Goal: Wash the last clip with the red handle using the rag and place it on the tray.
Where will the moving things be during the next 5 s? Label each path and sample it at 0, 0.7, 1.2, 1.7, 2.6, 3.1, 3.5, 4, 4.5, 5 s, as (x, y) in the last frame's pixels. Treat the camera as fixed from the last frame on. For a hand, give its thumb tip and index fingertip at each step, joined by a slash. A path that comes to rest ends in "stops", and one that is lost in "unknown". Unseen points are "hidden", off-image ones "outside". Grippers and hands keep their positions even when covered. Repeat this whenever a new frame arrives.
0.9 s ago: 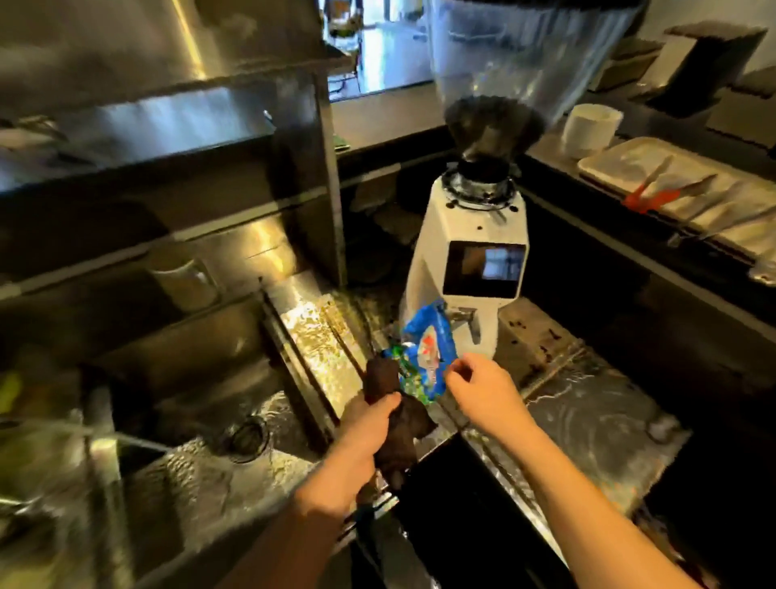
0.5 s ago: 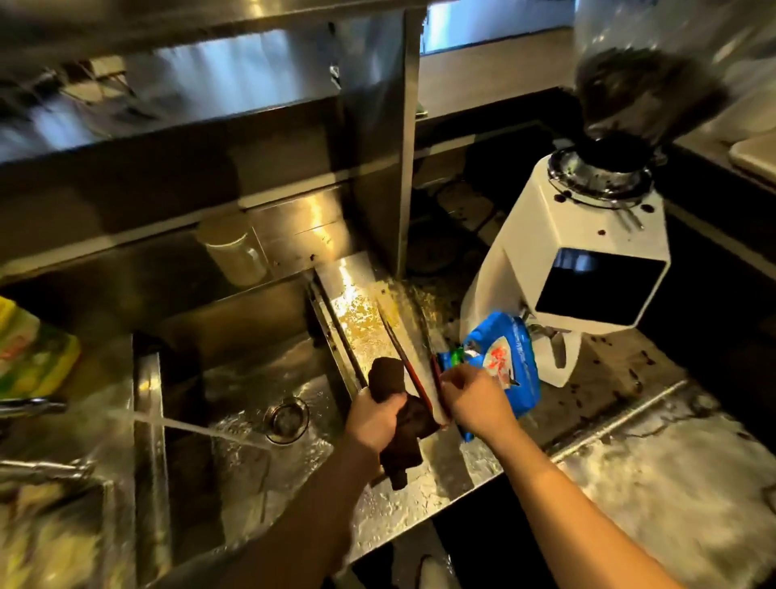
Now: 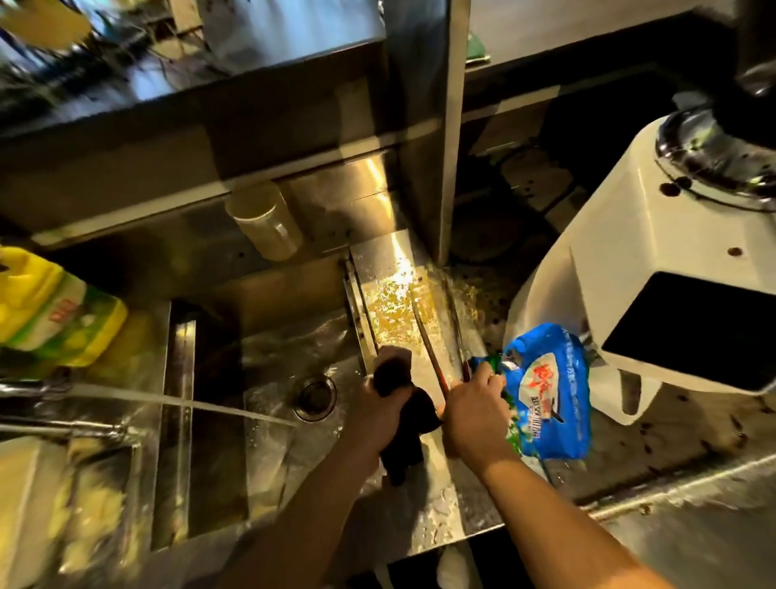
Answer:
dark brown rag: (404, 415) (220, 429) (145, 436) (171, 415) (162, 401) (173, 414) (177, 401) (195, 395) (187, 385) (237, 421)
metal tongs with red handle: (446, 358) (231, 377) (116, 474) (119, 459) (162, 435) (152, 436) (131, 460) (142, 448) (165, 437) (244, 393)
left hand: (409, 387)/(398, 377) (176, 396)/(222, 395) (121, 395)/(142, 401) (173, 386)/(170, 389) (128, 372)/(160, 359) (142, 387)/(174, 383) (176, 383)/(181, 380) (176, 371)/(194, 364) (162, 361)/(176, 362) (228, 395)/(231, 401)
right hand: (456, 405)/(459, 394) (252, 440)/(254, 415) (152, 521)/(154, 524) (145, 498)/(148, 497) (191, 439)/(216, 462) (202, 477)/(162, 455) (173, 500)/(159, 490) (182, 492)/(166, 482) (211, 482)/(212, 464) (270, 427)/(303, 397)

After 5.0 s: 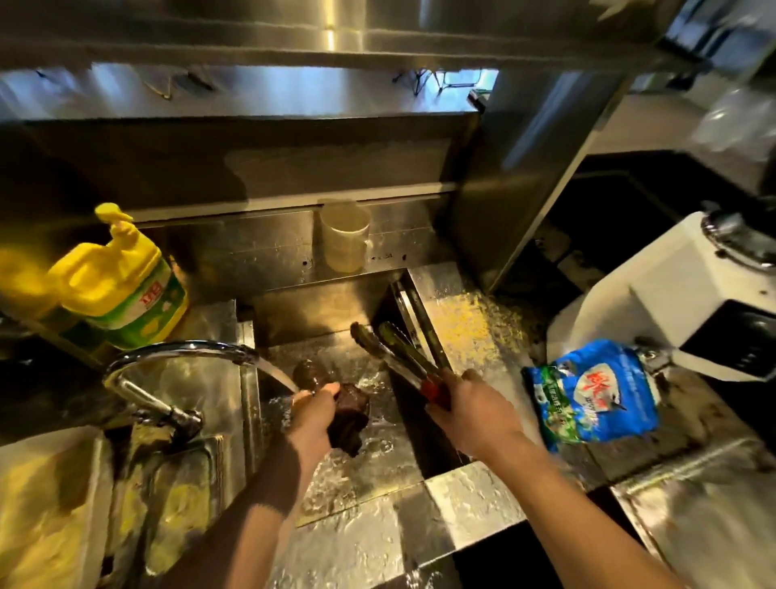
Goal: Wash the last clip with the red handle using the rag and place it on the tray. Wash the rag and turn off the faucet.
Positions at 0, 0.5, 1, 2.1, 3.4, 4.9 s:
dark brown rag: (342, 410) (482, 418) (770, 559) outside outside (315, 406)
metal tongs with red handle: (418, 370) (603, 407) outside outside outside hidden
left hand: (338, 385)/(331, 393) (491, 391)/(476, 391) outside/(754, 514) outside outside (302, 388)/(294, 378)
right hand: (428, 402)/(442, 381) (597, 445)/(602, 432) outside outside outside (313, 380)/(314, 368)

